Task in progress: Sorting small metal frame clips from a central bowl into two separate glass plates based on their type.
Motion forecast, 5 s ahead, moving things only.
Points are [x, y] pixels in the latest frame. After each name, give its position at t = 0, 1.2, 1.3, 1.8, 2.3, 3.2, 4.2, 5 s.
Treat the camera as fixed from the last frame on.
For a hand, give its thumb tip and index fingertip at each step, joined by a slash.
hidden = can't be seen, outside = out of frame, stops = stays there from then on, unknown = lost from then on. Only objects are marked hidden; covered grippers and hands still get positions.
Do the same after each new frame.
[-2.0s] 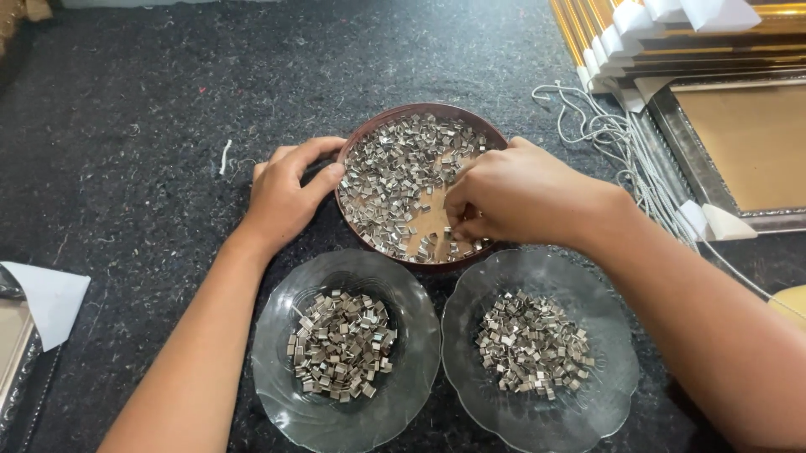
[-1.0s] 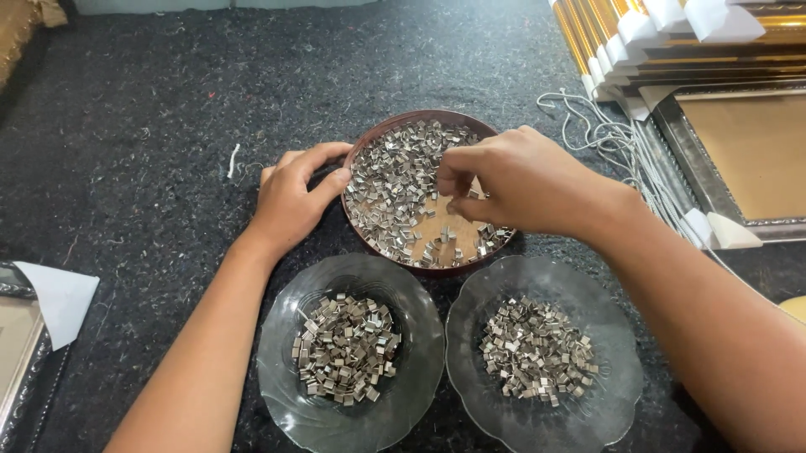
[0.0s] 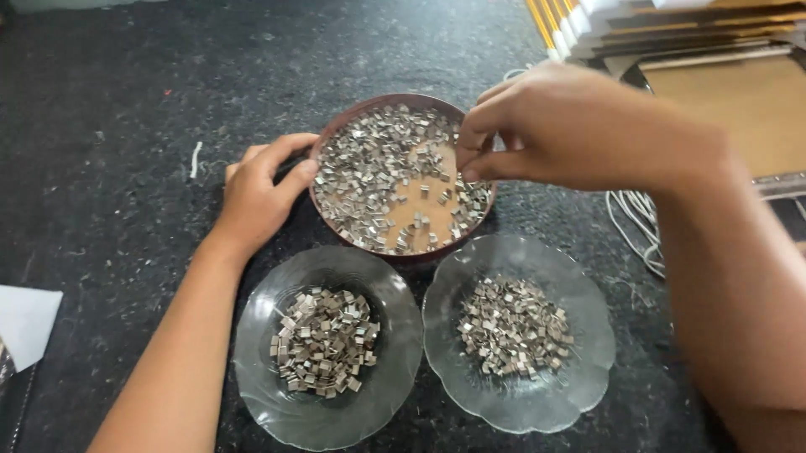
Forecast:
small silver metal clip: hidden hidden hidden [425, 237] [424, 181] [427, 173] [519, 211] hidden
right hand: [469, 179]/[470, 177] [431, 218]/[418, 212] [434, 216]/[422, 218] [440, 244]/[423, 239] [440, 173]/[425, 183] [433, 175]/[431, 181] [538, 218]/[515, 211] [370, 252]/[326, 221]

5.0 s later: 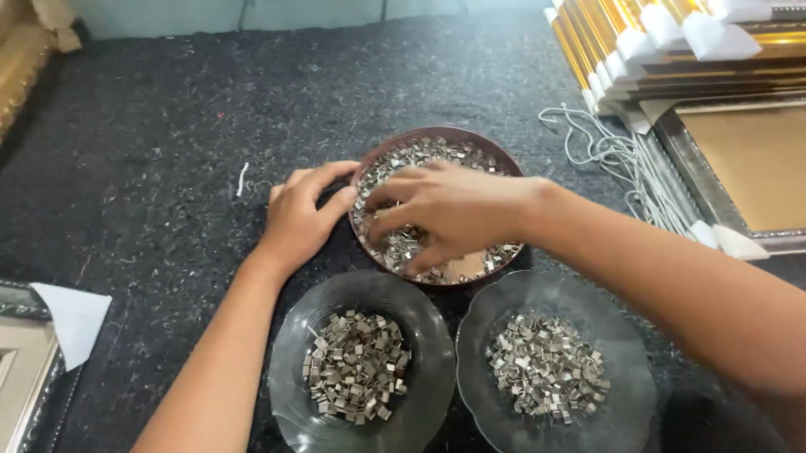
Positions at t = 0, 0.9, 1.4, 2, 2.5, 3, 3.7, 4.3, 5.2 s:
small silver metal clip: hidden hidden hidden hidden hidden [421, 206] [413, 189] [407, 215] [407, 207]
right hand: [410, 280]/[370, 247] [422, 229]/[426, 227] [426, 238]/[419, 229] [590, 369]/[573, 343] [501, 246]/[492, 237] [433, 210]/[428, 201] [419, 189]/[416, 187] [413, 216]/[411, 208] [405, 208]/[412, 208]

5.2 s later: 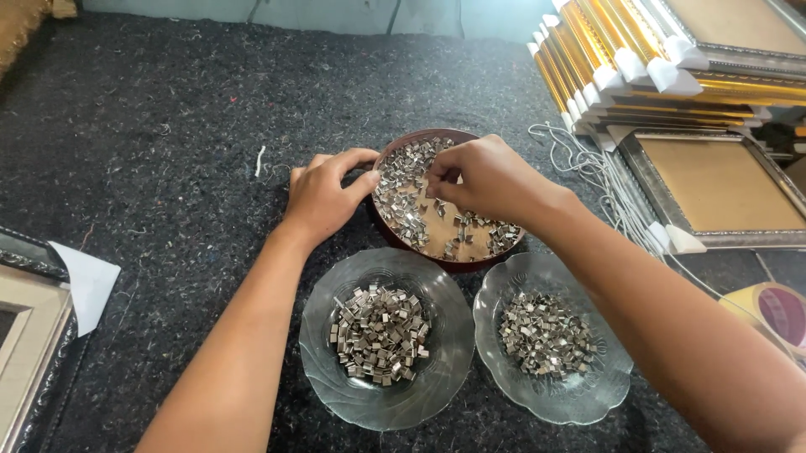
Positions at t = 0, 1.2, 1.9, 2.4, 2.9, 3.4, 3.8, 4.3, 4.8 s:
small silver metal clip: hidden hidden [464, 218] [460, 221] [433, 247] hidden hidden hidden hidden
right hand: [430, 192]/[434, 193] [615, 280]/[594, 266] [474, 223]/[469, 216] [472, 224]/[464, 218] [445, 256]/[442, 256] [452, 212]/[447, 205] [473, 245]/[462, 235] [475, 229]/[476, 223] [460, 235]/[450, 234]

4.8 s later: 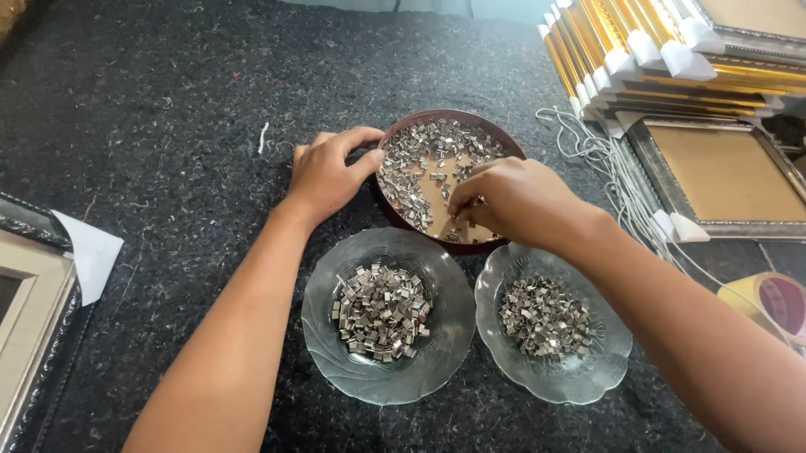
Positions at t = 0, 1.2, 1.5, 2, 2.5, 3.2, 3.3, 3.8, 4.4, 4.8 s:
small silver metal clip: hidden hidden hidden hidden hidden [445, 195] [446, 194] [443, 196] [443, 245] hidden
right hand: [464, 217]/[453, 215] [470, 200]/[468, 206] [477, 202]/[479, 194] [463, 201]/[456, 202] [454, 215]/[452, 208] [453, 202]/[452, 197] [454, 197]/[451, 194] [451, 204]/[449, 200] [447, 239]/[440, 240] [467, 204]/[451, 198]

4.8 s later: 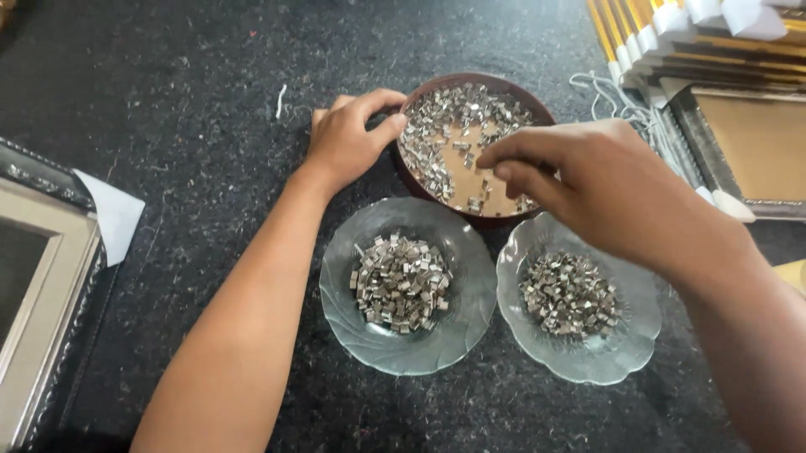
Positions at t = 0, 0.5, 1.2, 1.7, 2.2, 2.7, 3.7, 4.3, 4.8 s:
small silver metal clip: hidden hidden hidden hidden hidden hidden [467, 169] [478, 207] hidden
right hand: [499, 173]/[480, 168] [487, 194]/[467, 198] [482, 210]/[476, 204] [484, 189]/[479, 185] [496, 153]/[491, 151] [483, 154]/[474, 150] [475, 170]/[469, 166] [490, 202]/[468, 201] [558, 149]/[535, 140]

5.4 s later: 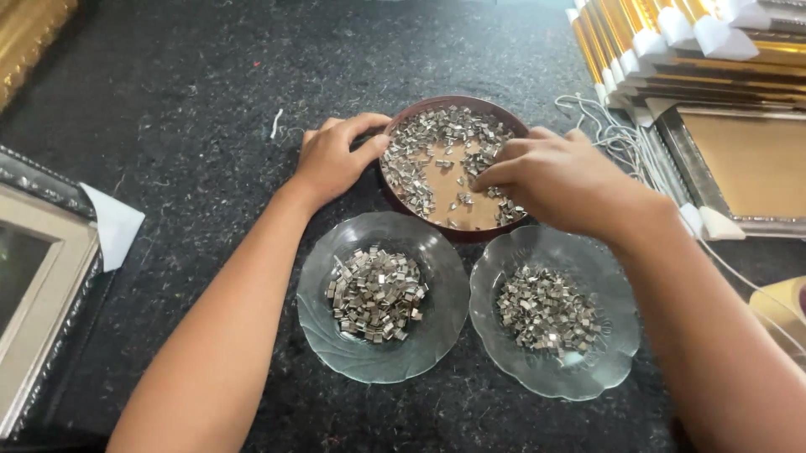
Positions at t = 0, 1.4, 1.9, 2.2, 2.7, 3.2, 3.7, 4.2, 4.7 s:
small silver metal clip: hidden [470, 193] [459, 229] [574, 230] hidden hidden hidden hidden hidden
right hand: [491, 196]/[471, 191] [473, 199]/[472, 189] [469, 235]/[462, 228] [589, 233]/[577, 224] [571, 182]/[586, 194] [493, 172]/[472, 163] [511, 200]/[506, 197] [511, 188]/[498, 186] [491, 209]/[493, 204]

